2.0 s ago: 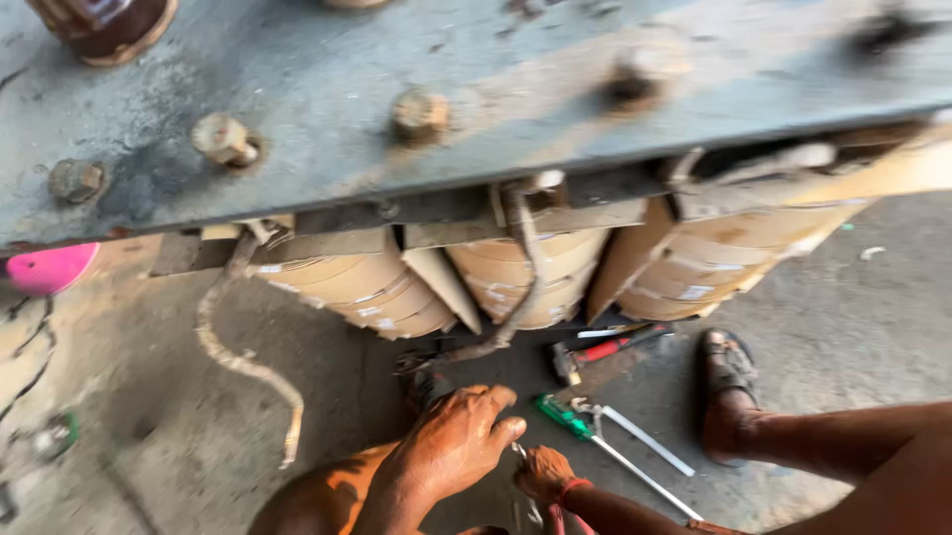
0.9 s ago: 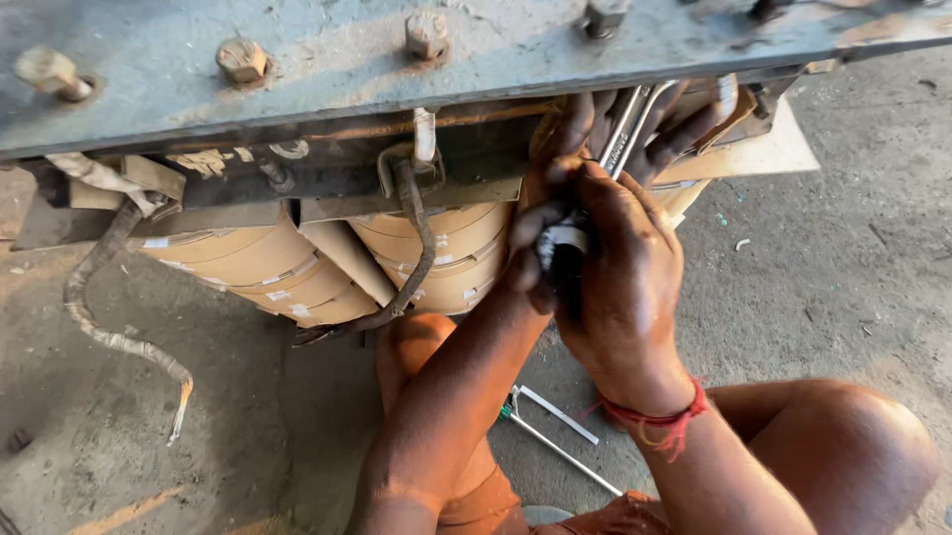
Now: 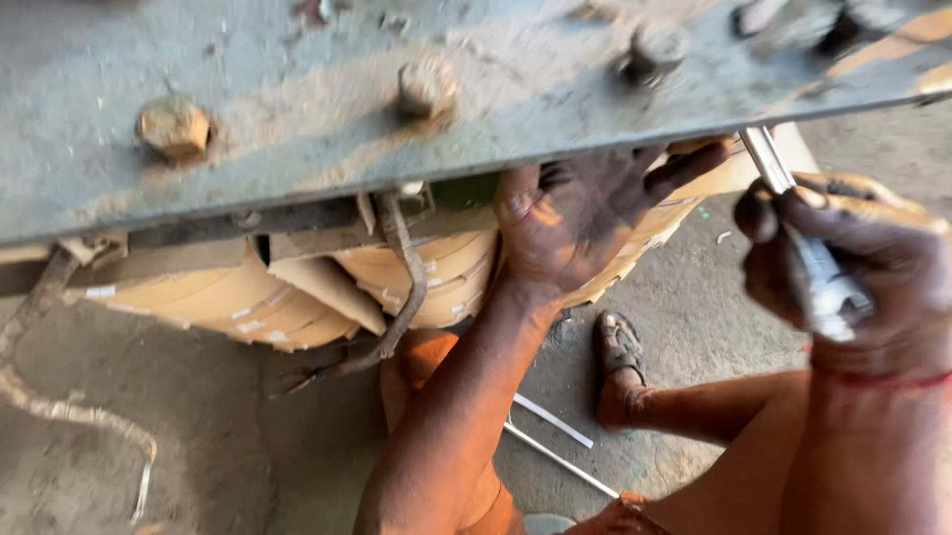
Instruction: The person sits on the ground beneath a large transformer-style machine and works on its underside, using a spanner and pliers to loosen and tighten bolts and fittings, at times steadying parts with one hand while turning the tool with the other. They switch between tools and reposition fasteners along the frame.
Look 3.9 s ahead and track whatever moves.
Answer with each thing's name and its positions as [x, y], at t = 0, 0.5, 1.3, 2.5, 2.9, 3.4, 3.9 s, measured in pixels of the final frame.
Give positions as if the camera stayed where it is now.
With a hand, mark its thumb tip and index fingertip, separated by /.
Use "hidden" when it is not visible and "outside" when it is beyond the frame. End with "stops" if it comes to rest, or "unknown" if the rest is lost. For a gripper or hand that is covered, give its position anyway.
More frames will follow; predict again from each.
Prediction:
silver open-ended spanner: [784, 193] [591, 216] [780, 223] [794, 190] [568, 209] [562, 208] [582, 209]
left hand: [527, 155]/[614, 105] [510, 178]/[562, 125] [514, 177]/[608, 127] [510, 174]/[612, 127] [521, 172]/[560, 134] [549, 172]/[549, 146] [556, 183]/[544, 128]
right hand: [801, 176]/[753, 215] [642, 176]/[608, 187] [781, 217]/[728, 228] [734, 191]/[697, 186] [606, 160]/[588, 147] [594, 155]/[573, 139] [603, 188]/[567, 183]

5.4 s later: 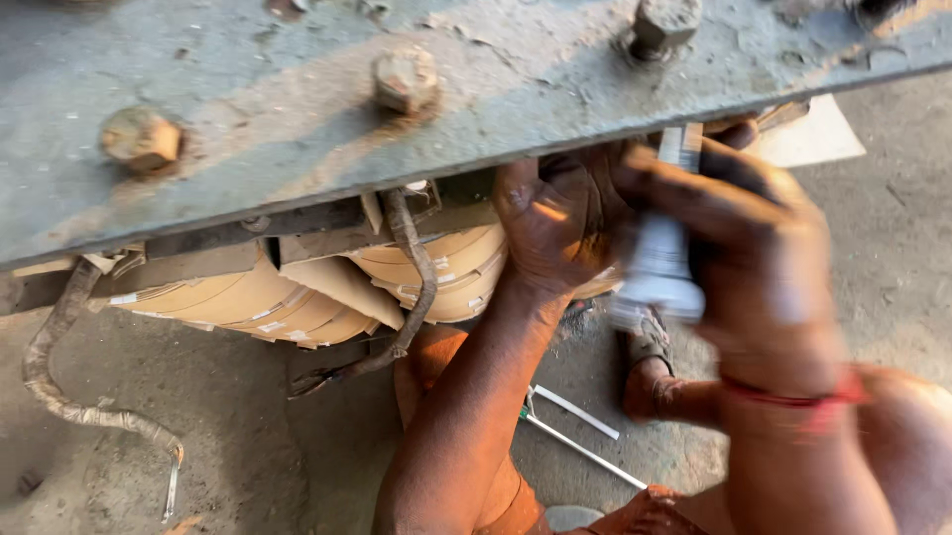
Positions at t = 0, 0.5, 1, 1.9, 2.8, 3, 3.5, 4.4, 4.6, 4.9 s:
silver open-ended spanner: [666, 205] [668, 202] [663, 201] [764, 193] [782, 161] [715, 182] [662, 205] [609, 204] [665, 205] [701, 181]
left hand: [529, 158]/[605, 122] [553, 176]/[600, 122] [518, 161]/[599, 110] [512, 149]/[619, 111] [489, 131]/[607, 72] [538, 156]/[572, 104] [498, 167]/[562, 111] [497, 168]/[553, 113] [493, 170]/[565, 113] [518, 179]/[583, 110]
right hand: [689, 189]/[664, 175] [681, 185]/[655, 163] [662, 157]/[638, 128] [730, 150]/[690, 152] [740, 101]/[716, 163] [722, 160]/[698, 203] [679, 113]/[662, 155] [647, 160]/[623, 181] [689, 135]/[629, 181] [704, 154]/[670, 184]

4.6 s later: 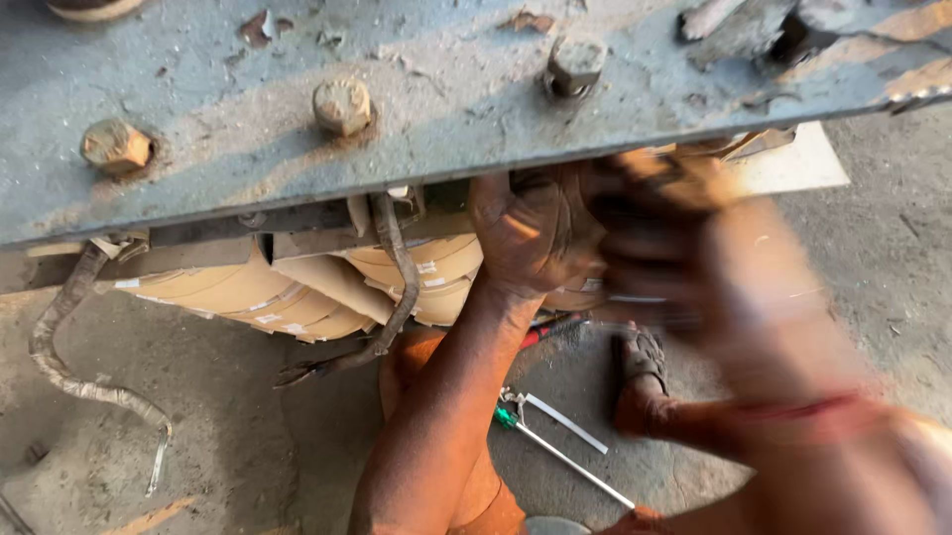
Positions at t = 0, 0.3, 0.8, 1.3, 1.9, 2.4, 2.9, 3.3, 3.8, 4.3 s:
silver open-ended spanner: [649, 223] [678, 203] [701, 191] [727, 189] [702, 192] [723, 186] [722, 184] [795, 156] [715, 214] [618, 227]
left hand: [485, 180]/[558, 128] [508, 190]/[576, 126] [536, 166]/[613, 132] [505, 166]/[598, 120] [513, 169]/[601, 120] [520, 162]/[613, 124] [517, 158]/[609, 123] [512, 158]/[596, 117] [511, 156]/[606, 137] [503, 166]/[577, 116]
right hand: [675, 156]/[615, 198] [682, 176]/[648, 204] [709, 192]/[682, 214] [728, 170]/[689, 201] [713, 187]/[676, 206] [728, 197]/[695, 214] [703, 168]/[669, 194] [740, 165]/[722, 197] [665, 155]/[680, 201] [628, 141]/[610, 161]

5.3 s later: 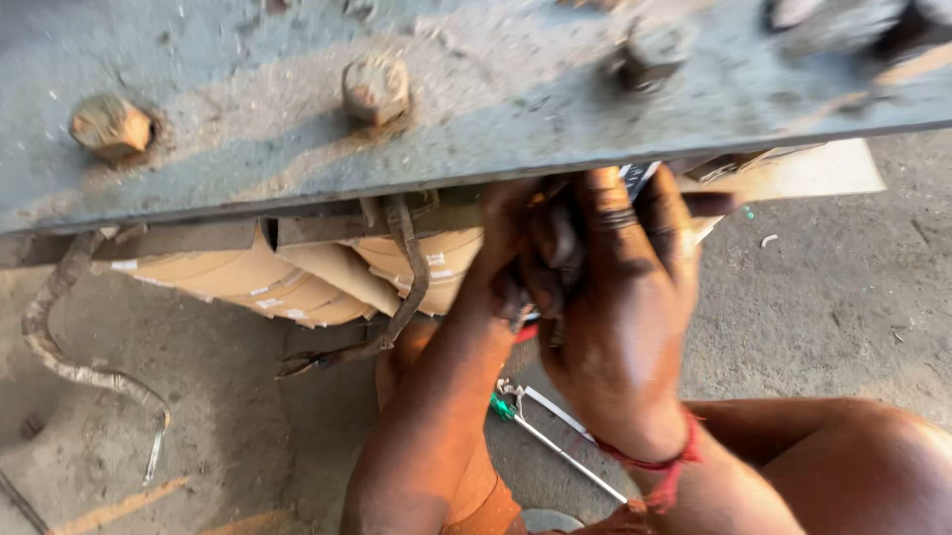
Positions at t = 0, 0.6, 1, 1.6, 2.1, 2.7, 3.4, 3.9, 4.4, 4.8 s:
silver open-ended spanner: [598, 215] [583, 170] [555, 192] [770, 165] [569, 172] [672, 187] [693, 190] [554, 205] [760, 180] [594, 194]
left hand: [524, 143]/[585, 145] [519, 164]/[569, 149] [619, 192]/[651, 171] [764, 90]/[741, 80] [616, 93]/[640, 148] [689, 119]/[715, 145] [708, 150]/[713, 147] [578, 143]/[572, 217] [747, 125]/[732, 110] [633, 109]/[636, 177]
right hand: [621, 167]/[601, 179] [665, 143]/[614, 157] [694, 113]/[712, 76] [738, 87]/[743, 65] [762, 65]/[802, 19] [762, 64]/[739, 74] [761, 74]/[742, 83] [739, 111]/[741, 82] [758, 96]/[739, 92] [740, 141]/[750, 102]

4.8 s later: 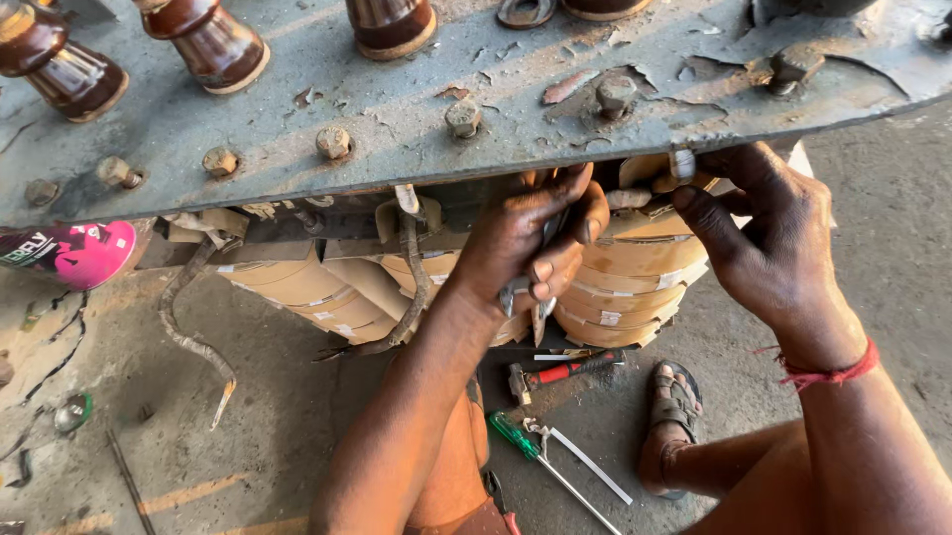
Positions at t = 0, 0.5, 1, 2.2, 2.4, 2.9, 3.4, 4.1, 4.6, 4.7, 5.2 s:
silver open-ended spanner: [550, 230] [712, 217] [645, 244] [532, 235] [516, 232] [668, 243] [551, 230] [601, 239] [627, 258] [752, 219] [665, 231]
left hand: [576, 168]/[583, 218] [666, 162]/[661, 138] [639, 177]/[666, 183] [557, 181]/[584, 214] [504, 197]/[538, 227] [661, 204]/[661, 191] [550, 197]/[568, 243] [614, 172]/[647, 198] [638, 154]/[667, 180] [699, 147]/[721, 146] [664, 183]/[675, 181]
right hand: [691, 192]/[699, 162] [740, 161]/[721, 153] [713, 187]/[710, 171] [714, 192]/[712, 178] [702, 211]/[702, 195] [724, 184]/[720, 176] [699, 201]/[702, 187] [715, 193]/[720, 168] [701, 202]/[702, 166] [715, 193]/[712, 163] [722, 193]/[724, 172]

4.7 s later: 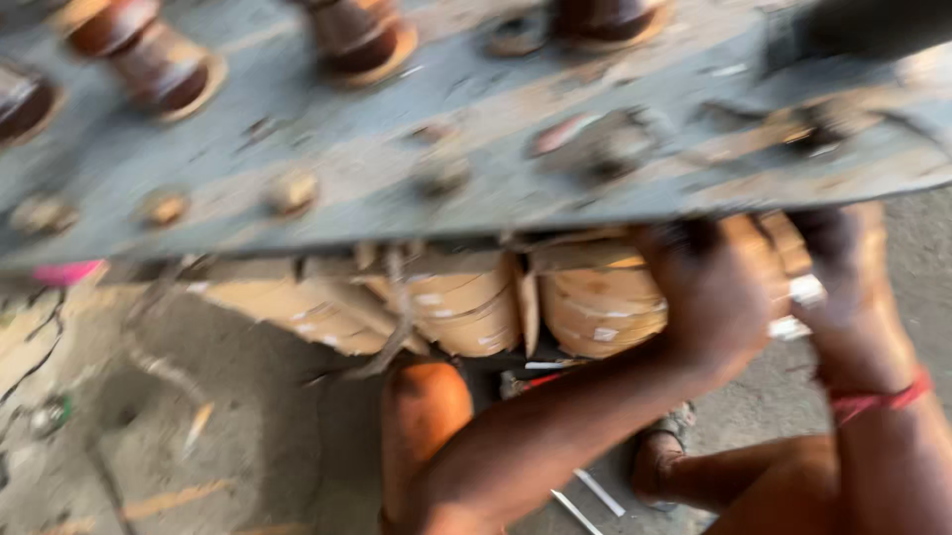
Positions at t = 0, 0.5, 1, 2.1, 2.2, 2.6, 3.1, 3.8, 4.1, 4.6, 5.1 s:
silver open-ended spanner: [759, 253] [665, 259] [541, 257] [559, 239] [546, 238] [518, 287] [649, 273] [771, 183] [569, 309] [505, 407] [505, 439]
left hand: [705, 173]/[728, 171] [665, 210]/[677, 206] [595, 187]/[587, 251] [577, 186]/[613, 240] [558, 179]/[598, 226] [570, 233]/[593, 258] [639, 214]/[667, 238] [742, 130]/[712, 123] [583, 337]/[590, 298] [489, 419]/[495, 404] [472, 445]/[482, 435]
right hand: [719, 217]/[717, 184] [725, 217]/[728, 194] [679, 237]/[682, 189] [709, 231]/[722, 185] [706, 234]/[718, 185] [693, 230]/[688, 214] [656, 217]/[658, 192] [716, 145]/[716, 135] [689, 155]/[683, 127] outside outside

